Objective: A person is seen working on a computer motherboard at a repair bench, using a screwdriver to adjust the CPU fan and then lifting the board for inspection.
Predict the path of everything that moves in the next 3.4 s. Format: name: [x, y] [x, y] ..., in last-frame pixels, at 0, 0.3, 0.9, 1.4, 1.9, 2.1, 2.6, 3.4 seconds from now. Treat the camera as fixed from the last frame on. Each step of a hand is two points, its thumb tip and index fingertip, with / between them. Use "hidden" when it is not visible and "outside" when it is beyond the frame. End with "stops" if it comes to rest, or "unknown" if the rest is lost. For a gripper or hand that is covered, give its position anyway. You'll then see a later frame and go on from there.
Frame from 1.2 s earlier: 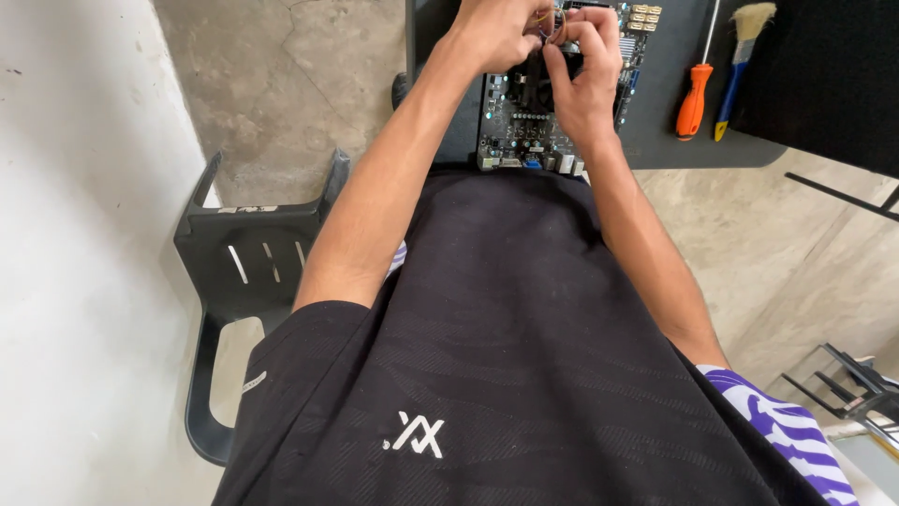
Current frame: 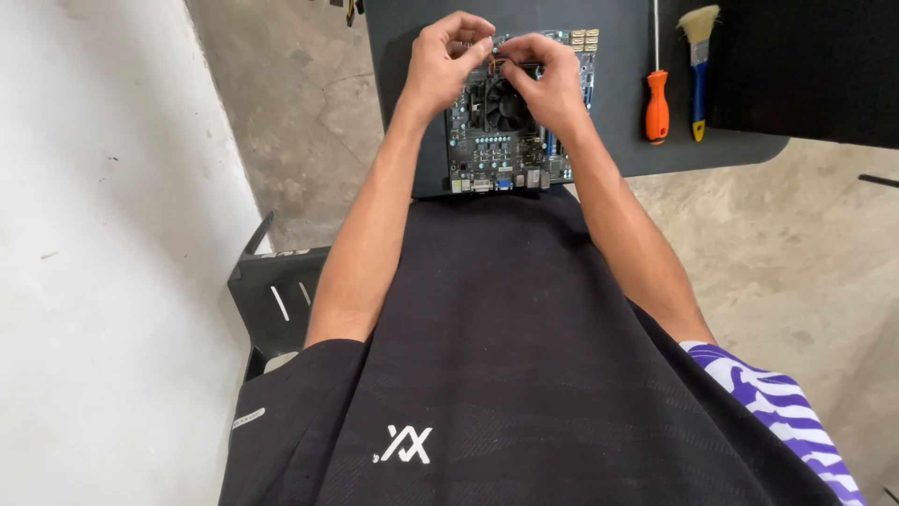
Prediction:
multicolored CPU fan cable: [494, 60] [515, 73] [519, 65] [516, 57] [493, 52] [498, 50] [482, 47] [492, 51]
left hand: [490, 45]/[493, 39] [510, 96]/[505, 91] [509, 92]/[510, 85] [506, 74]/[498, 63] [473, 32]/[473, 40] [485, 41]/[481, 34] [478, 45]/[477, 57] [457, 55]/[458, 43]
right hand: [504, 67]/[498, 53] [536, 66]/[526, 67] [562, 78]/[550, 66] [539, 60]/[521, 47] [519, 64]/[504, 50] [523, 55]/[512, 34] [486, 55]/[490, 53] [525, 61]/[531, 33]

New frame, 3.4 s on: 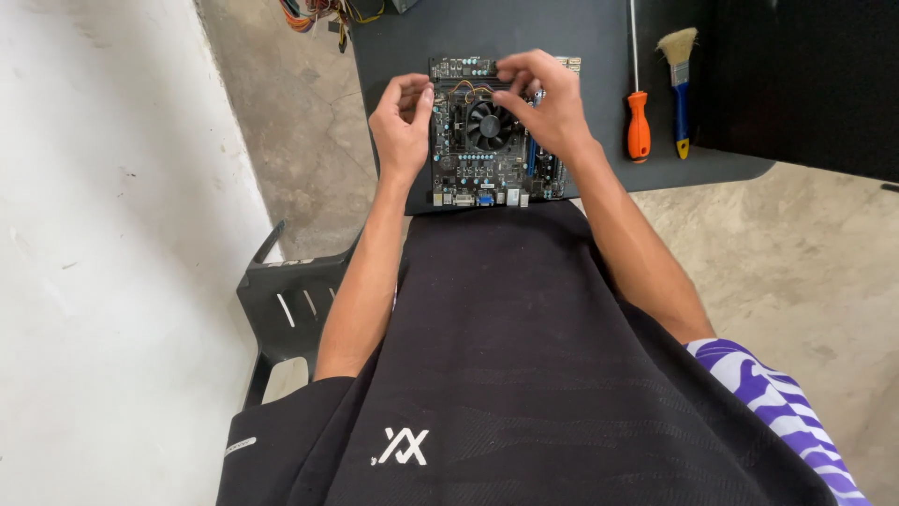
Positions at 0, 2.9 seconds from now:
left hand: [431, 92]/[431, 80] [410, 91]/[391, 75]

